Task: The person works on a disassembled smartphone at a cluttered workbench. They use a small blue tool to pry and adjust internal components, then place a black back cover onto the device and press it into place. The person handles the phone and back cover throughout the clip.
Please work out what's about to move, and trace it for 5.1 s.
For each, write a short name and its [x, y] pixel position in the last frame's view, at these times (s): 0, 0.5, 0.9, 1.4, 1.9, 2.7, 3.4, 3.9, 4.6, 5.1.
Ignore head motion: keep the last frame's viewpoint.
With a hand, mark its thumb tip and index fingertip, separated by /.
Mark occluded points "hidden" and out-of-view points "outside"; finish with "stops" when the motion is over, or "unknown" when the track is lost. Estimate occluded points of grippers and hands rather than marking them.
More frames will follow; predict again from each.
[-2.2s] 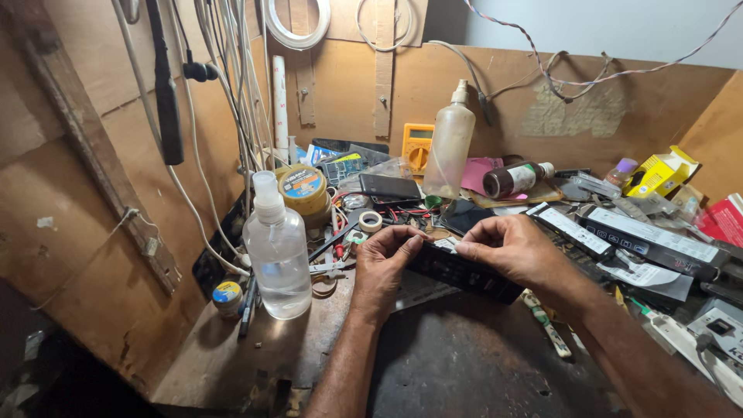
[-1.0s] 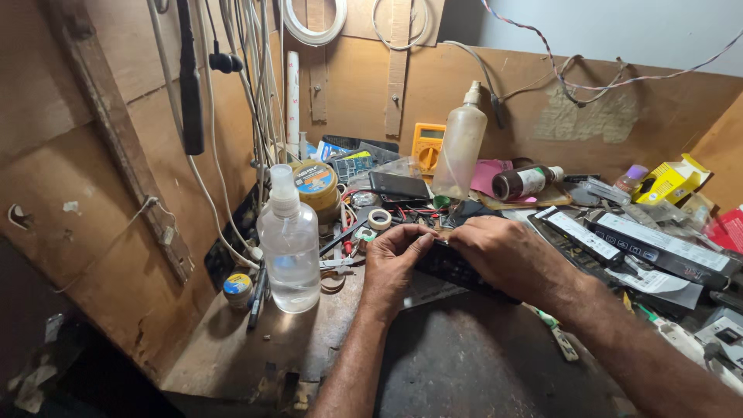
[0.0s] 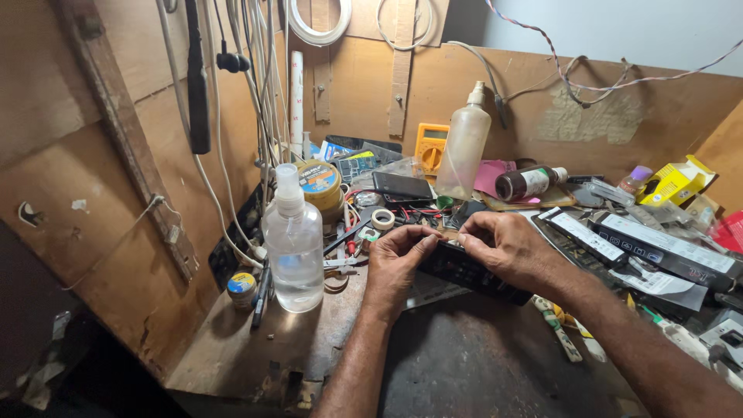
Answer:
right hand: [465, 243]/[469, 242] [501, 249]/[502, 246] [508, 264]/[500, 255] [517, 258]/[503, 244] [481, 252]/[479, 251] [479, 250]/[476, 245] [476, 239]/[479, 241] [475, 251]/[479, 249] [482, 243]/[484, 244] [470, 251]/[478, 248]

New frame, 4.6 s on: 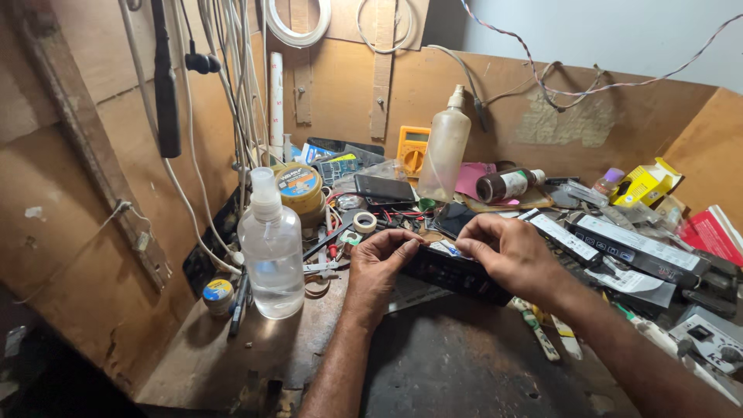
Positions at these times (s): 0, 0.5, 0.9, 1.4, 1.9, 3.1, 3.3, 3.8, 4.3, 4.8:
left hand: [416, 243]/[420, 240] [415, 243]/[419, 240] [415, 244]/[419, 240] [415, 244]/[419, 241] [414, 245]/[418, 242] [417, 244]/[422, 241] [416, 245]/[422, 242] [418, 242]/[422, 239] [418, 242]/[421, 236] [429, 251]/[428, 237]
right hand: [463, 245]/[465, 246] [452, 253]/[460, 249] [453, 246]/[460, 248] [459, 241]/[462, 252] [479, 250]/[482, 255] [475, 274]/[467, 252] [474, 277]/[447, 251] [487, 283]/[458, 256] [484, 276]/[478, 241] [454, 263]/[454, 244]

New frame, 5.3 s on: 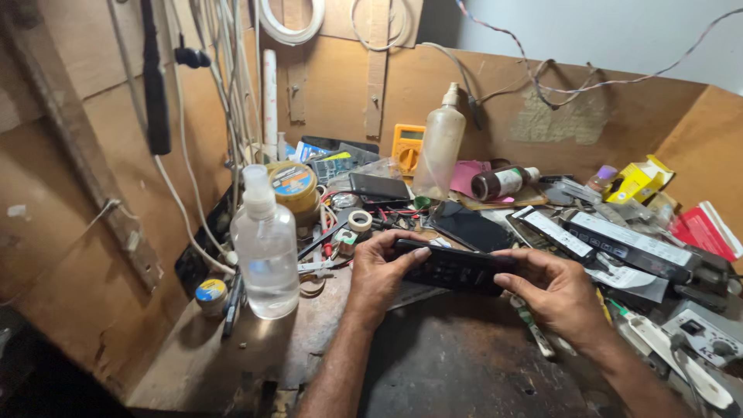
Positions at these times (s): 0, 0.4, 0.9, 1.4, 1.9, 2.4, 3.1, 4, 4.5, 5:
black smartphone with printed screen film: [454, 268] [449, 270] [447, 269] [442, 266] [447, 260] [485, 263] [451, 253] [439, 272] [449, 277] [442, 275]
left hand: [425, 254]/[425, 242] [425, 255]/[423, 243] [422, 255]/[420, 242] [414, 252]/[413, 240] [416, 246]/[415, 231] [499, 249]/[499, 237] [425, 232]/[410, 197] [420, 262]/[424, 245] stops
right hand: [498, 280]/[492, 256] [499, 275]/[492, 259] [486, 276]/[481, 260] [487, 282]/[484, 255] [499, 281]/[493, 244] [479, 271]/[477, 261] [471, 274]/[465, 250] [447, 277]/[439, 246] [486, 282]/[471, 264] [468, 276]/[461, 257]

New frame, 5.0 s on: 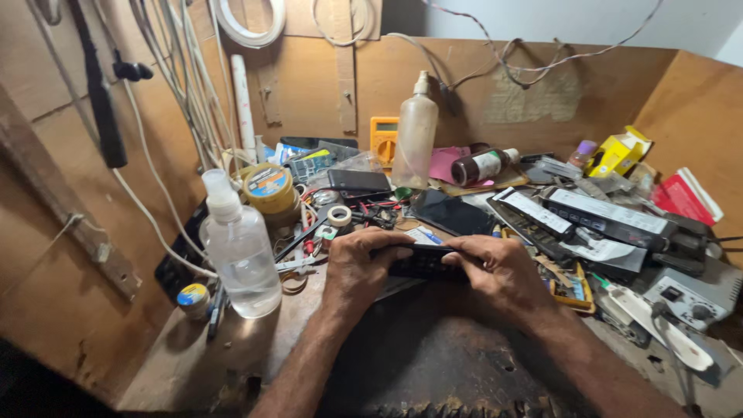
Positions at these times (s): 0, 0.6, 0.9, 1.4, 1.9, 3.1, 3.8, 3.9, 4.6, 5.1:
black smartphone with printed screen film: [426, 262] [403, 259] [398, 259] [387, 258] [386, 259] [421, 259] [442, 264] [442, 264] [447, 262] [440, 234]
left hand: [405, 254]/[409, 239] [377, 254]/[379, 234] [371, 250]/[381, 233] [374, 254]/[383, 236] [381, 244]/[383, 231] [377, 249]/[377, 234] [437, 249]/[445, 245] [438, 249]/[445, 242] [436, 252]/[437, 239] [410, 232]/[426, 225]
right hand: [451, 262]/[444, 244] [437, 258]/[433, 239] [418, 258]/[416, 244] [396, 249]/[388, 240] [393, 247]/[390, 239] [478, 256]/[473, 243] [459, 258]/[454, 244] [458, 254]/[452, 241] [482, 262]/[472, 250] [475, 259]/[473, 234]

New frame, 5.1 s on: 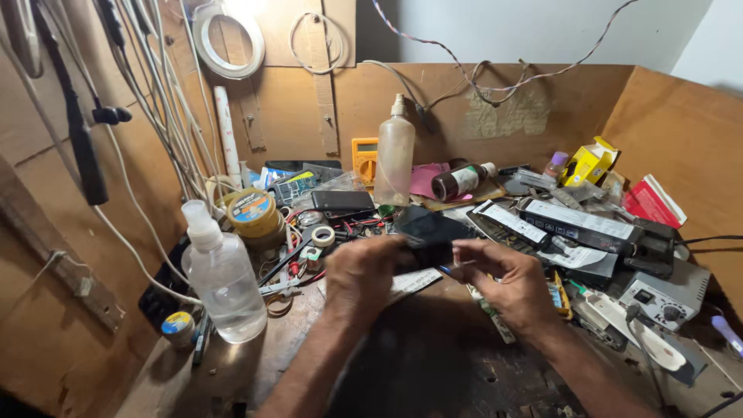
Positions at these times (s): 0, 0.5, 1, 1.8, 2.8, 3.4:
black smartphone with printed screen film: [423, 248] [397, 264] [392, 270] [391, 273] [460, 226] [465, 228]
left hand: [393, 249]/[409, 241] [374, 243]/[379, 243] [359, 254]/[374, 250] [358, 256]/[376, 252] [387, 252]/[378, 237] [399, 271]/[388, 254]
right hand: [458, 271]/[455, 247] [436, 276]/[419, 265] [414, 277]/[411, 246] [416, 283]/[411, 253] [448, 252]/[481, 227] [454, 255]/[483, 231]

